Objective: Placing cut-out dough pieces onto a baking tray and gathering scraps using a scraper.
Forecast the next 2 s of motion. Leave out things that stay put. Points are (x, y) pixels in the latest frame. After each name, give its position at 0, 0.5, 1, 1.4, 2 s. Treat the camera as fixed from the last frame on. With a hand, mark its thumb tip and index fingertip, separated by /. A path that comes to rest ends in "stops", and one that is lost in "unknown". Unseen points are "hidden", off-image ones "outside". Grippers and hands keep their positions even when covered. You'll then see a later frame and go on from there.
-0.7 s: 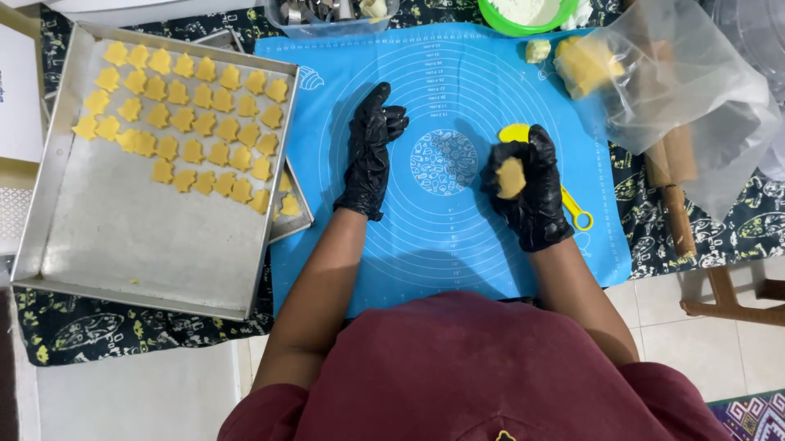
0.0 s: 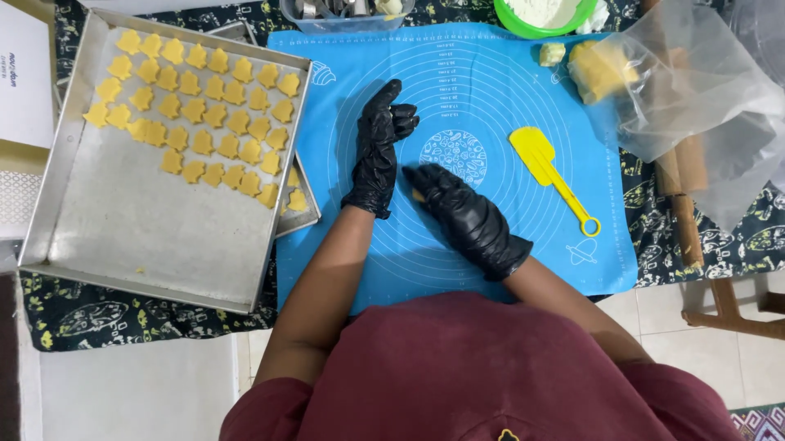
small yellow dough lump: (420, 195) (456, 210) (482, 185) (449, 154) hidden
left hand: (377, 110)/(396, 82) (384, 107)/(397, 82) (384, 98)/(403, 89) (375, 114)/(382, 70) (369, 112)/(377, 74)
right hand: (422, 200)/(412, 167) (458, 207)/(445, 183) (470, 185)/(468, 152) (465, 135)/(462, 108) (407, 157)/(414, 121)

